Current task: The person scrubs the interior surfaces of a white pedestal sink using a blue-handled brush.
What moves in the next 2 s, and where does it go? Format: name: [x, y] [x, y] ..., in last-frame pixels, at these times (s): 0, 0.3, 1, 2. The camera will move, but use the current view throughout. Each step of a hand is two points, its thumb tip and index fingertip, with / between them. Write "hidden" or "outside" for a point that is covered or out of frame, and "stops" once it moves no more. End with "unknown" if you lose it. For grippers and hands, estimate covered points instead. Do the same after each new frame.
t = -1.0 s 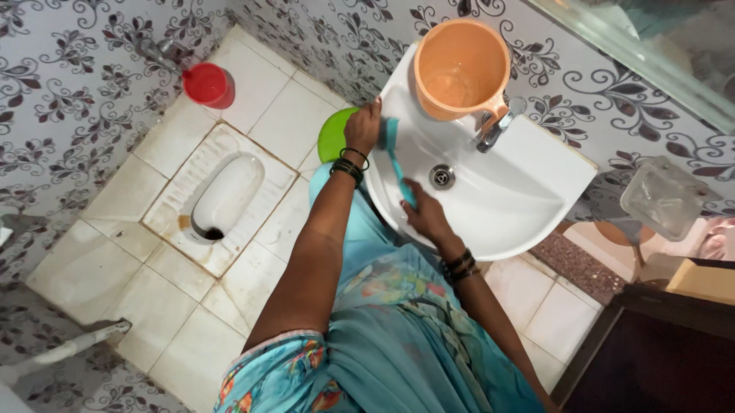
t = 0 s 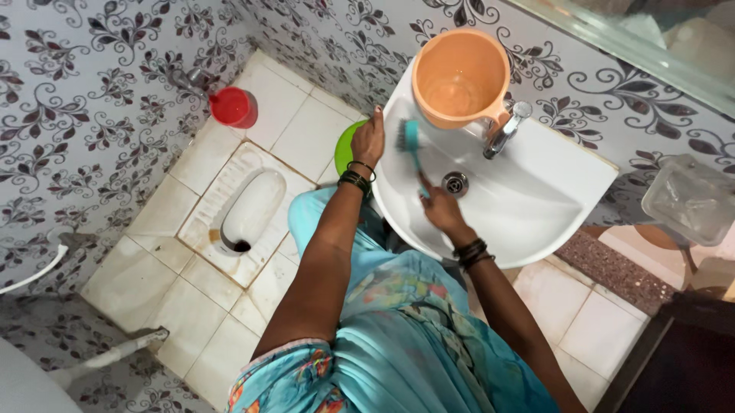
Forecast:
blue scrub brush: [417, 164] [440, 177] [427, 171] [459, 184]
left hand: [378, 108]/[380, 121] [379, 109]/[383, 120] [408, 103]/[413, 128] [388, 86]/[398, 114]
right hand: [420, 198]/[422, 170] [438, 207]/[433, 187] [437, 209]/[438, 181] [459, 208]/[461, 183]

